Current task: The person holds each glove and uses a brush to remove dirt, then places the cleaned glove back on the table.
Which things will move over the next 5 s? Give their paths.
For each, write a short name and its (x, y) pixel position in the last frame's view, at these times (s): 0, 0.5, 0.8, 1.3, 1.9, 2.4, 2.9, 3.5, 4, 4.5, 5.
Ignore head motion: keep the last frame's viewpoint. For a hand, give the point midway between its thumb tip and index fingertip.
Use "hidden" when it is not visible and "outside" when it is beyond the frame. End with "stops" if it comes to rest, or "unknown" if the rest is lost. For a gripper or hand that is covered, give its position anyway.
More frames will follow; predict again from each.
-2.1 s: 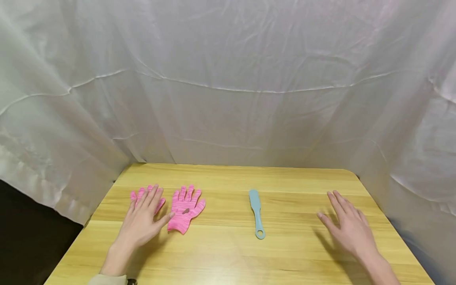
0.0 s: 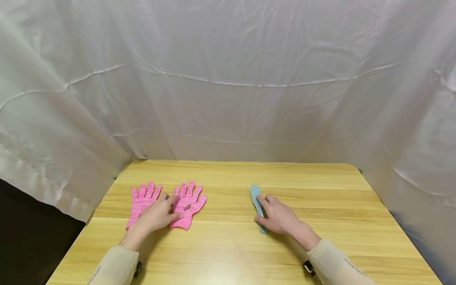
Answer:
pink knit glove: (187, 205) (188, 206) (187, 206) (186, 207) (187, 205) (196, 196) (223, 180) (243, 179) (246, 183) stops
light blue brush: (258, 207) (260, 205) (260, 205) (261, 205) (264, 203) (266, 191) (267, 179) (261, 181) (255, 187) stops
left hand: (183, 205) (183, 206) (182, 206) (184, 206) (184, 202) (193, 190) (218, 175) (238, 175) stops
right hand: (257, 207) (259, 207) (259, 207) (260, 205) (264, 199) (268, 189) (269, 179) (262, 181) (256, 187) stops

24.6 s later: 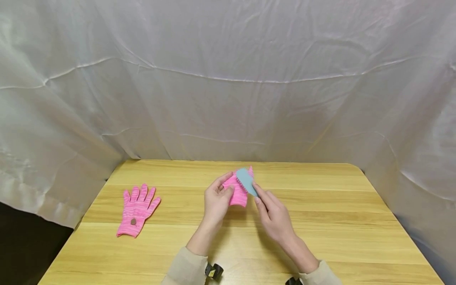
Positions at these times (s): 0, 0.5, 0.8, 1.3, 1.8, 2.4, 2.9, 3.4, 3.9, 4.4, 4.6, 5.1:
pink knit glove: (238, 187) (237, 187) (236, 186) (236, 183) (242, 189) (247, 194) (254, 193) (256, 192) (255, 191) (254, 200) (256, 200) (254, 196)
light blue brush: (252, 191) (252, 191) (255, 190) (265, 183) (266, 185) (268, 184) (276, 180) (279, 181) stops
left hand: (233, 180) (233, 180) (231, 179) (231, 178) (238, 181) (247, 187) (246, 186) (249, 189) (246, 186) (246, 184) (249, 188) (248, 189)
right hand: (256, 192) (256, 192) (259, 190) (262, 188) (257, 194) (260, 195) (267, 192) stops

